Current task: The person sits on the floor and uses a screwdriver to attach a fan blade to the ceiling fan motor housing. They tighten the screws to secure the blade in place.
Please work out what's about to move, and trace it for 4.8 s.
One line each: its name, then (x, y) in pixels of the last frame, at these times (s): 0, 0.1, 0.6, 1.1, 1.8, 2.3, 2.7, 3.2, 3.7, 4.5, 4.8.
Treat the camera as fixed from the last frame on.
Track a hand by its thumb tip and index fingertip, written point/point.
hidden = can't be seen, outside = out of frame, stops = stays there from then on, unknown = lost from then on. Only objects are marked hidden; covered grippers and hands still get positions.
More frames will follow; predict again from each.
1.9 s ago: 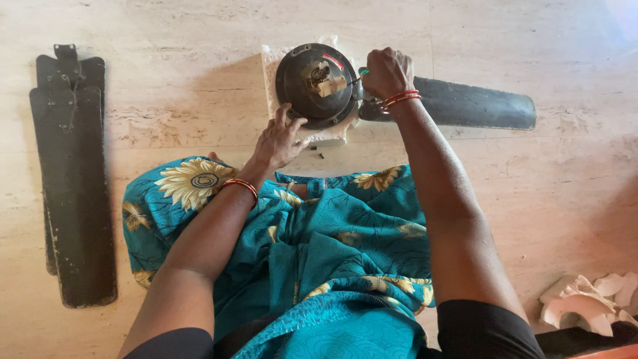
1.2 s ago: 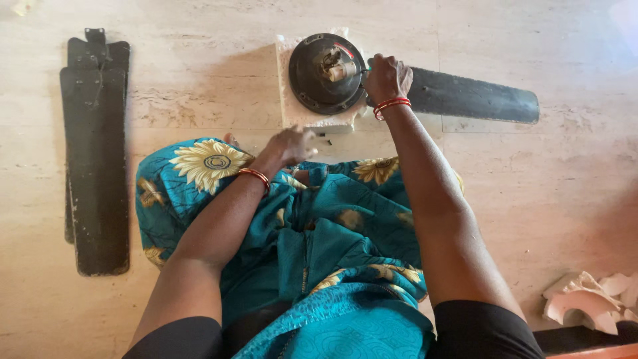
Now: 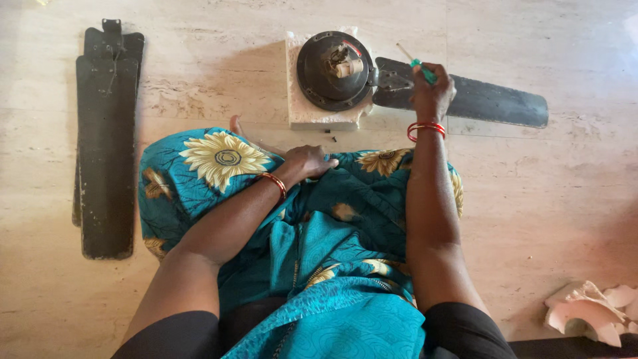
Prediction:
green-handled screwdriver: (419, 67) (424, 62) (415, 61) (416, 70) (413, 85) (421, 53) (428, 72) (404, 42) (394, 64) hidden hidden
black fan motor with attached blade: (335, 71) (335, 71) (335, 71) (335, 71) (348, 69) (358, 58) (358, 55) (343, 57) (323, 57) (305, 45) (305, 45)
white foam block: (326, 81) (326, 81) (326, 81) (326, 81) (340, 80) (345, 79) (348, 75) (334, 76) (320, 77) (311, 76) (311, 76)
left hand: (334, 162)/(318, 158) (334, 162)/(318, 160) outside (371, 220)/(386, 215) (309, 87)/(305, 105) (327, 102)/(324, 126) (291, 43)/(284, 41) (279, 81)/(270, 77) (288, 110)/(267, 92) (261, 101)/(246, 90) (158, 102)/(133, 77)
right hand: (416, 66)/(420, 67) (422, 61)/(423, 63) (413, 57)/(415, 59) (422, 71)/(414, 81) (408, 92)/(393, 97) (419, 66)/(404, 69) (426, 80)/(409, 82) (400, 57)/(387, 64) (393, 70)/(380, 80) (383, 105)/(381, 111) (370, 118)/(377, 117)

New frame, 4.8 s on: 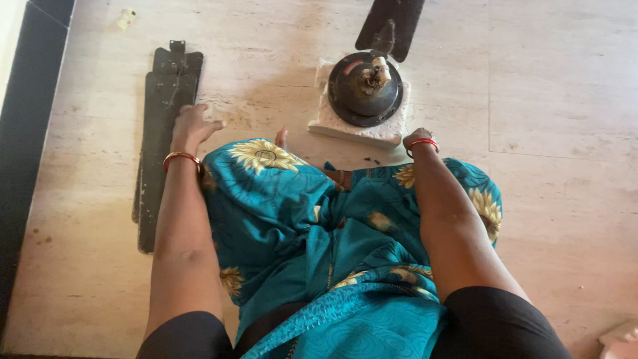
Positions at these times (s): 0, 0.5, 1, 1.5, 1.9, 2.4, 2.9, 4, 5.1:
worn black fan blade: (159, 155) (160, 149) (162, 150) (181, 124) (248, 105) (237, 108) (268, 116) (222, 129) (214, 132)
left hand: (223, 126)/(205, 106) (191, 167)/(142, 146) (185, 158)/(136, 142) (210, 145)/(172, 98) (273, 148)/(288, 96) (331, 144)/(361, 88) (329, 138)/(321, 65) (318, 141)/(316, 74) (305, 102)/(279, 86)
right hand: (409, 142)/(416, 142) (400, 152)/(418, 142) (396, 148)/(405, 141) (356, 130)/(362, 129) (393, 95)/(381, 88) (367, 103)/(363, 98) (394, 114)/(388, 123) (373, 166)/(372, 163) (349, 137)/(339, 103)

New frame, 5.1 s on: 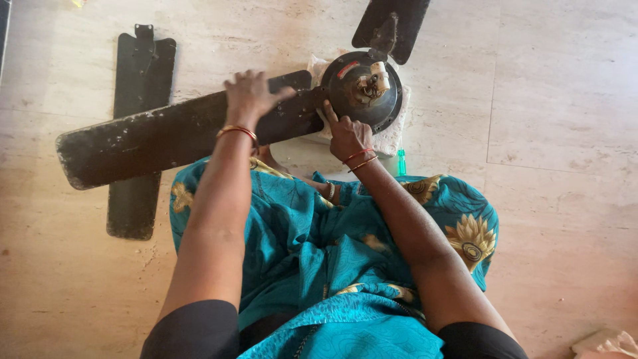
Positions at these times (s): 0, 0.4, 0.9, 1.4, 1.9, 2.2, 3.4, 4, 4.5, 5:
worn black fan blade: (192, 131) (185, 122) (175, 109) (174, 106) (177, 108) (178, 109) (186, 110) stops
left hand: (291, 98)/(265, 79) (281, 71)/(249, 88) (280, 67)/(246, 80) (281, 66)/(246, 80) (282, 67)/(247, 80) (283, 65)/(248, 80) stops
right hand: (337, 136)/(327, 100) (339, 132)/(328, 98) (343, 134)/(331, 101) (346, 129)/(349, 117) (343, 130)/(345, 125) (347, 118)/(350, 112) (325, 79)/(328, 76) stops

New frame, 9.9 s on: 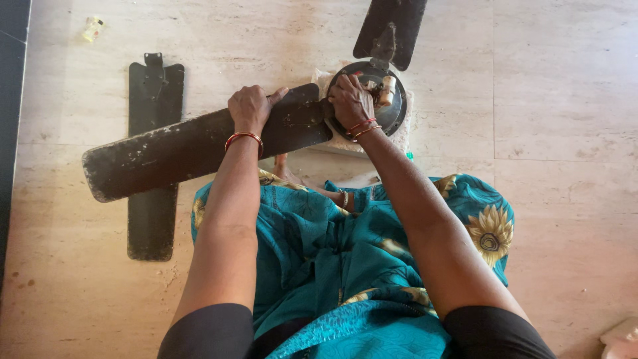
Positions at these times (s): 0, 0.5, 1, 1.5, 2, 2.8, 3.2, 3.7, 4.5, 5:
left hand: (288, 91)/(258, 108) (288, 92)/(259, 107) (288, 92)/(260, 110) (289, 91)/(260, 107) (289, 91)/(260, 109) (311, 117)/(290, 85) (310, 117)/(291, 87) (312, 117)/(291, 85) (314, 116)/(293, 85) (317, 119)/(295, 85)

